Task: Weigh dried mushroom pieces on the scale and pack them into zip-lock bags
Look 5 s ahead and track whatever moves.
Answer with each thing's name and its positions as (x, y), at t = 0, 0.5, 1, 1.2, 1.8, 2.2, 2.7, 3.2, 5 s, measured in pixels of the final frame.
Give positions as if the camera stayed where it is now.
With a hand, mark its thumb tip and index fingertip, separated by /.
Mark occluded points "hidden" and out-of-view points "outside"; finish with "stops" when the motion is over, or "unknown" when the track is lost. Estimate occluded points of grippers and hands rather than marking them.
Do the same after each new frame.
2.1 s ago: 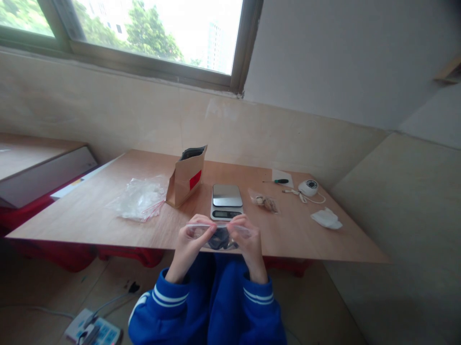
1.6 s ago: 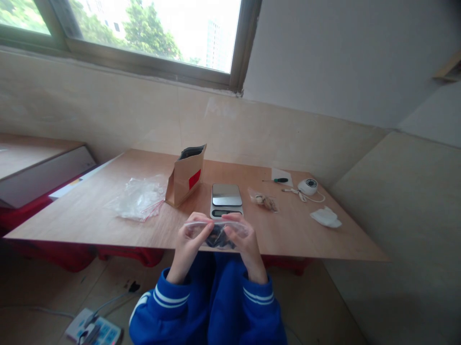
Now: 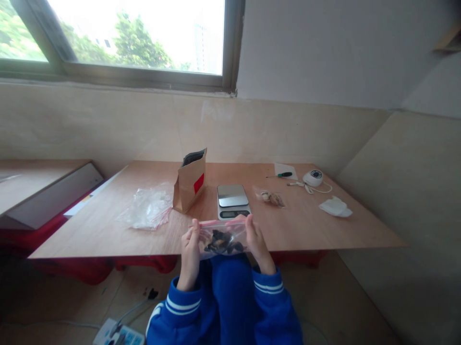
zip-lock bag of dark mushroom pieces: (223, 239) (228, 225) (270, 205) (269, 204) (264, 197) stops
brown paper pouch with red label: (190, 182) (190, 182) (190, 179) (188, 178) (204, 188) (211, 198) (207, 195) (206, 196) hidden
left hand: (198, 221)/(210, 232) (200, 204)/(223, 210) (194, 197)/(164, 187) (191, 202)/(179, 191) (187, 210)/(186, 197) (185, 213)/(191, 199) (182, 212)/(187, 199) (183, 212)/(187, 199) unknown
right hand: (249, 213)/(227, 227) (242, 221)/(240, 216) (277, 201)/(297, 198) (262, 207)/(273, 199) (218, 189)/(214, 193) (220, 201)/(214, 197) (208, 203)/(204, 196) (215, 205)/(217, 201) (244, 174)/(239, 173)

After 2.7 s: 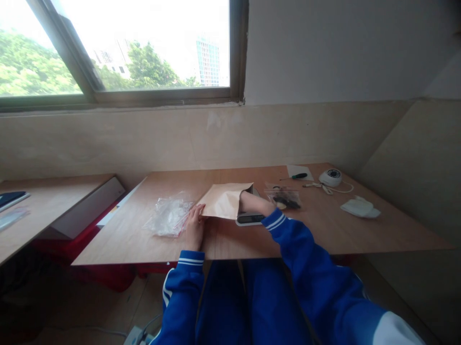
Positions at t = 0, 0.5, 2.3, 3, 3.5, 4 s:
right hand: (227, 208)/(223, 201) (235, 210)/(236, 206) (260, 178)/(254, 177) (232, 195)/(228, 201) (239, 206)/(233, 206) (244, 201)/(233, 201)

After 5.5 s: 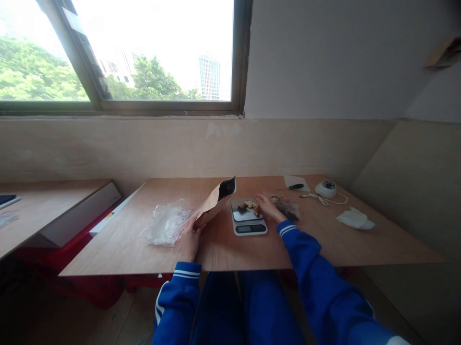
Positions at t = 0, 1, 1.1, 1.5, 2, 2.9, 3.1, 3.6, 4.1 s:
brown paper pouch with red label: (215, 201) (218, 203) (218, 204) (223, 210) (220, 207) (207, 199) (209, 200) (209, 199) hidden
small bunch of dried mushroom pieces: hidden hidden hidden hidden (240, 203) (248, 209) stops
right hand: (256, 198)/(252, 196) (239, 192)/(233, 196) (237, 197)/(232, 202) (231, 215)/(224, 204) (243, 203)/(235, 204) (252, 208)/(248, 206) (252, 209)/(248, 206) (258, 206)/(250, 201) (239, 193)/(229, 192)

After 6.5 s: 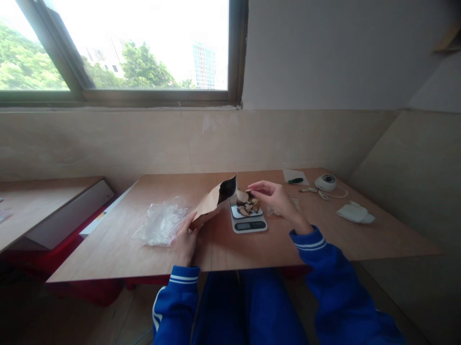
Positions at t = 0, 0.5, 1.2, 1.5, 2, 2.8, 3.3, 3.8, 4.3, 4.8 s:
brown paper pouch with red label: (215, 200) (198, 196) (199, 195) (198, 195) (197, 196) (198, 196) (197, 192) stops
dark curved dried mushroom piece: hidden hidden hidden hidden hidden (255, 189) (277, 224) (278, 224) (280, 223) (282, 224)
right hand: (251, 194)/(248, 190) (242, 189)/(238, 190) (264, 199)/(258, 197) (280, 225)/(276, 218) (269, 215)/(264, 214) (253, 191)/(260, 183) (276, 228)/(277, 221) (280, 227)/(279, 220) (282, 228)/(281, 222) (283, 228)/(284, 223)

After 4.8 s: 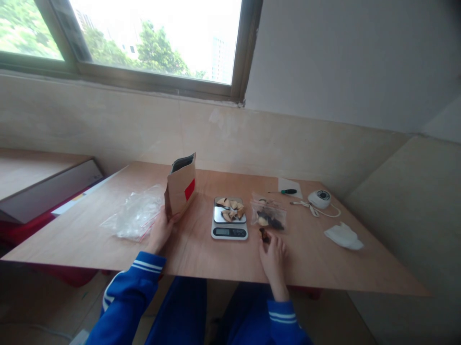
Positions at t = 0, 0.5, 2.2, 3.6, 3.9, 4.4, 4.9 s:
brown paper pouch with red label: (181, 188) (180, 196) (194, 216) (174, 199) (171, 196) (168, 195) (175, 189)
dark dried mushroom piece: hidden hidden hidden (225, 203) (216, 206) stops
left hand: (178, 213)/(172, 202) (172, 224)/(167, 209) (164, 231)/(175, 216) (169, 223)/(163, 215) (171, 223)/(161, 214) (171, 222)/(162, 215) (174, 215)/(163, 207)
right hand: (264, 240)/(267, 235) (261, 238)/(264, 231) (196, 226)/(185, 219) (228, 206)/(228, 202) (218, 208)/(218, 209) (244, 207)/(238, 213) (283, 244)/(270, 241)

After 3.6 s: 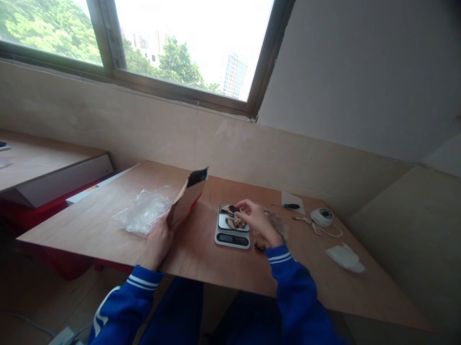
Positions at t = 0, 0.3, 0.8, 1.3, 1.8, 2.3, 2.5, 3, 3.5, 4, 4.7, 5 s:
brown paper pouch with red label: (187, 199) (185, 196) (182, 195) (189, 190) (187, 194) stops
clear zip-lock bag: hidden hidden hidden hidden hidden (145, 210) (137, 212) (233, 227) (255, 248) (251, 268) (223, 232) (217, 235)
dark dried mushroom piece: (233, 209) (222, 212) stops
left hand: (176, 223)/(171, 215) (178, 222)/(170, 213) (179, 222)/(170, 214) (181, 216)/(171, 207) (162, 216)/(161, 215) (156, 218)/(154, 217) (143, 215)/(143, 215) (213, 246)/(221, 239) (232, 268)/(243, 253) (242, 288)/(250, 263) (204, 229)/(203, 217) (202, 231)/(204, 223)
right hand: (235, 212)/(235, 209) (224, 213)/(224, 215) (252, 215)/(244, 221) (286, 256)/(272, 253) (285, 257)/(272, 257) (286, 260)/(273, 259) (286, 260)/(273, 261) (260, 259)/(242, 252) (240, 260)/(236, 253) (247, 272)/(241, 260) (235, 223)/(244, 210) (234, 222)/(237, 211)

